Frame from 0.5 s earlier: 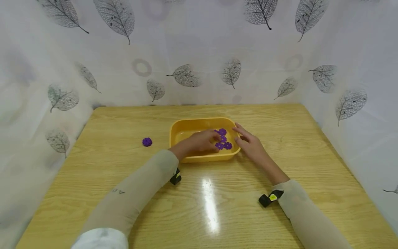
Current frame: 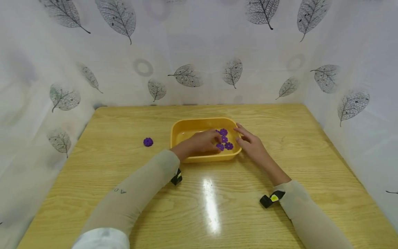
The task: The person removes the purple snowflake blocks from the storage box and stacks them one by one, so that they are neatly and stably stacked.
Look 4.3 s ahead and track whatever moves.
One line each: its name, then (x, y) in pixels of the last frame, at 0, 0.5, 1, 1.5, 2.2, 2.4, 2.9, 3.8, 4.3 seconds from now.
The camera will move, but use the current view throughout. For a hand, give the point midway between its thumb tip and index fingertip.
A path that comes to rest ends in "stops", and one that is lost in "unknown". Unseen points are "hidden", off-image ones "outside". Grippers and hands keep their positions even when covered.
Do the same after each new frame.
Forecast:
purple snowflake block: (221, 147) (220, 144) (220, 144) (220, 144) (220, 145) (220, 145) (220, 134) (198, 133) (175, 132)
left hand: (221, 148) (221, 146) (221, 146) (221, 147) (221, 146) (221, 147) (221, 137) (199, 134) (175, 134)

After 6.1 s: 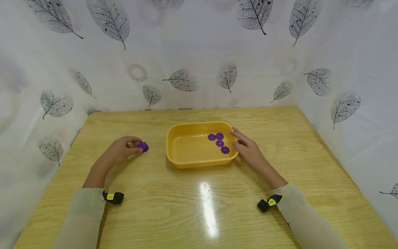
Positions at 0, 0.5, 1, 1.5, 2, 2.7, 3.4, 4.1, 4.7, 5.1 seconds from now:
left hand: (142, 146) (142, 147) (142, 146) (142, 140) (169, 131) (214, 140) (227, 149) (226, 150) stops

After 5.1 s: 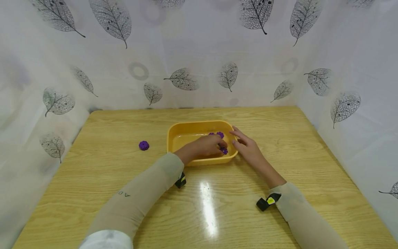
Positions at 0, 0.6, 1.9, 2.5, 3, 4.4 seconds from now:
purple snowflake block: (225, 151) (225, 150) (225, 142) (214, 132) (191, 130) (142, 140)
left hand: (226, 151) (226, 151) (227, 144) (216, 135) (193, 131) (142, 140)

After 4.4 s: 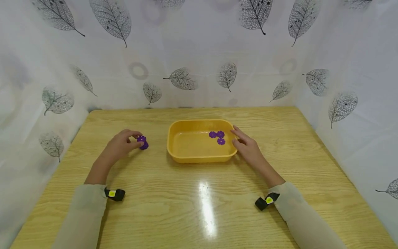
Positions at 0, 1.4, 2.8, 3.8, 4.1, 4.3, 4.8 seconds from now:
left hand: (142, 139) (143, 144) (176, 126) (214, 136) (215, 137) (213, 138) (212, 139)

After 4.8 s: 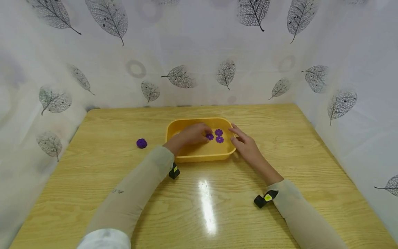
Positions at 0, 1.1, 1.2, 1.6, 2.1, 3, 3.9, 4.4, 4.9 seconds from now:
purple snowflake block: (210, 137) (211, 139) (211, 139) (212, 139) (210, 138) (211, 137) (198, 132) (177, 131) (152, 133)
left hand: (211, 138) (211, 139) (210, 140) (211, 140) (211, 139) (212, 139) (199, 134) (177, 133) (152, 134)

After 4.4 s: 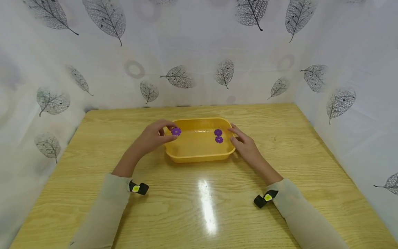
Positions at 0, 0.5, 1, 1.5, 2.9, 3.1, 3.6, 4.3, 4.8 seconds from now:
purple snowflake block: (176, 131) (151, 134) (139, 137) (139, 140) stops
left hand: (176, 133) (151, 135) (139, 137) (139, 141) (139, 142) (139, 141) (150, 132) (197, 130) (217, 137)

